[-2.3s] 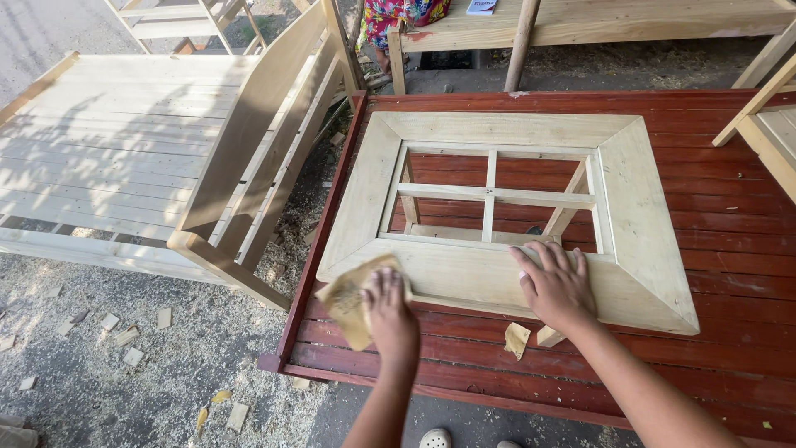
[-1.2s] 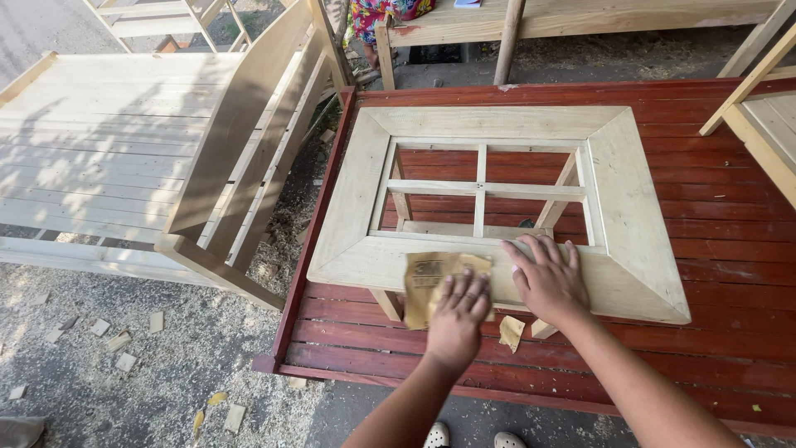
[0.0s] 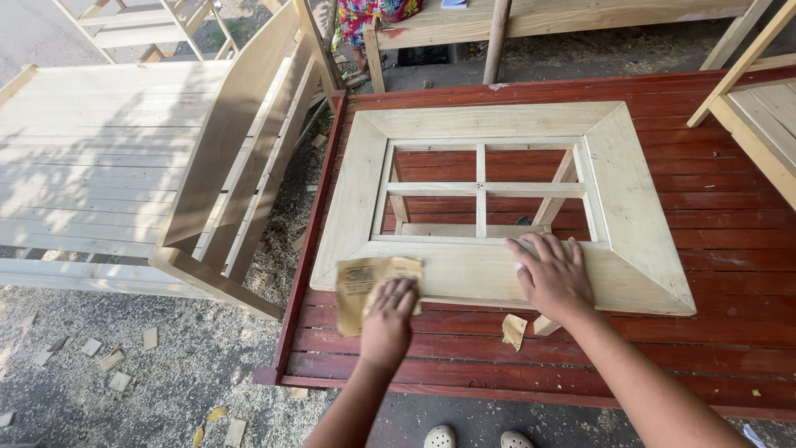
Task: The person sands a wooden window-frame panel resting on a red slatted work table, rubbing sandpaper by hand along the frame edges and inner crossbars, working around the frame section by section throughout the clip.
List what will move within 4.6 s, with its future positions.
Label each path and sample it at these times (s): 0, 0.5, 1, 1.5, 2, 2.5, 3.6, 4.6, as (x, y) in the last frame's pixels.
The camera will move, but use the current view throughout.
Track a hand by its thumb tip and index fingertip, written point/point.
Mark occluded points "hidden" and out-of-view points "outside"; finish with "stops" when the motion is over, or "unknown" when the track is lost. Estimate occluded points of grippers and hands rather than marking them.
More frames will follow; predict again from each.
tan sandpaper sheet: (374, 294) (349, 291) (359, 275) (456, 286) (435, 297) (411, 299) (346, 304) (308, 284)
left hand: (415, 307)/(426, 286) (379, 297)/(393, 277) (405, 274)/(395, 270) (487, 294)/(484, 288) (467, 290)/(462, 291) (443, 284)/(438, 290) (388, 276)/(386, 282) (349, 258)/(344, 268)
right hand: (522, 264)/(510, 237) (520, 262)/(510, 235) (517, 265)/(510, 238) (518, 270)/(510, 243) (519, 270)/(510, 241) (514, 265)/(509, 237) (420, 310)/(426, 250) (416, 317)/(425, 252)

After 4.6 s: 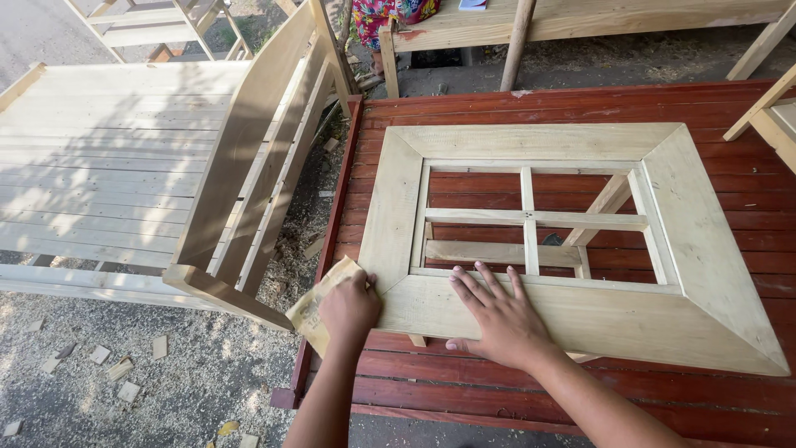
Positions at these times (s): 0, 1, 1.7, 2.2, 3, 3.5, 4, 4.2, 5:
tan sandpaper sheet: (328, 305) (343, 276) (357, 322) (362, 308) (361, 293) (357, 300) (363, 304) (395, 321) (340, 322)
left hand: (371, 277)/(366, 288) (367, 272)/(362, 281) (405, 309)/(400, 313) (411, 289)/(408, 294) (408, 273)/(410, 272) (408, 283)/(404, 291) (417, 284)/(413, 291) (434, 308)/(427, 313) (397, 291)/(394, 300)
right hand: (445, 346)/(454, 274) (448, 343)/(456, 274) (447, 347)/(455, 275) (447, 348)/(454, 276) (444, 348)/(452, 277) (445, 346)/(453, 275) (447, 335)/(458, 266) (486, 292)/(491, 248) (551, 295)/(555, 261)

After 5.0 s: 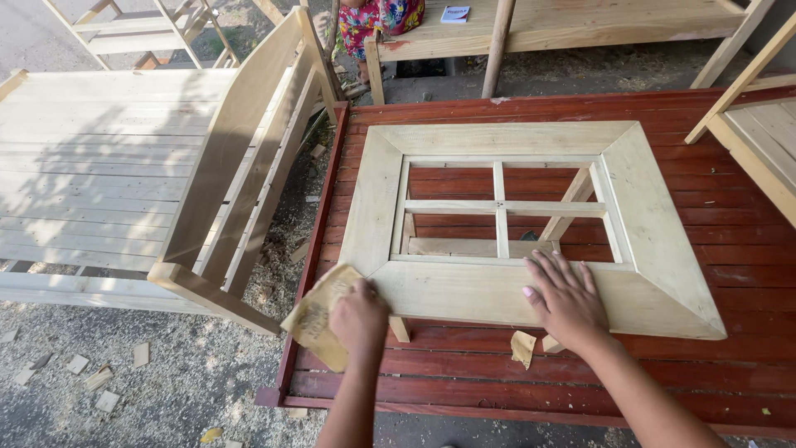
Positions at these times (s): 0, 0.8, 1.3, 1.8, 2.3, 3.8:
tan sandpaper sheet: (326, 316) (478, 303) (456, 292) (438, 285) (433, 282) (691, 324)
left hand: (381, 285)/(379, 295) (516, 301)/(508, 301) (490, 285)/(484, 291) (481, 269)/(474, 279) (481, 265)/(474, 275) (427, 262)/(422, 260)
right hand: (528, 286)/(531, 253) (545, 278)/(537, 252) (539, 280)/(528, 255) (569, 295)/(566, 263) (559, 302)/(554, 265) (636, 308)/(629, 271)

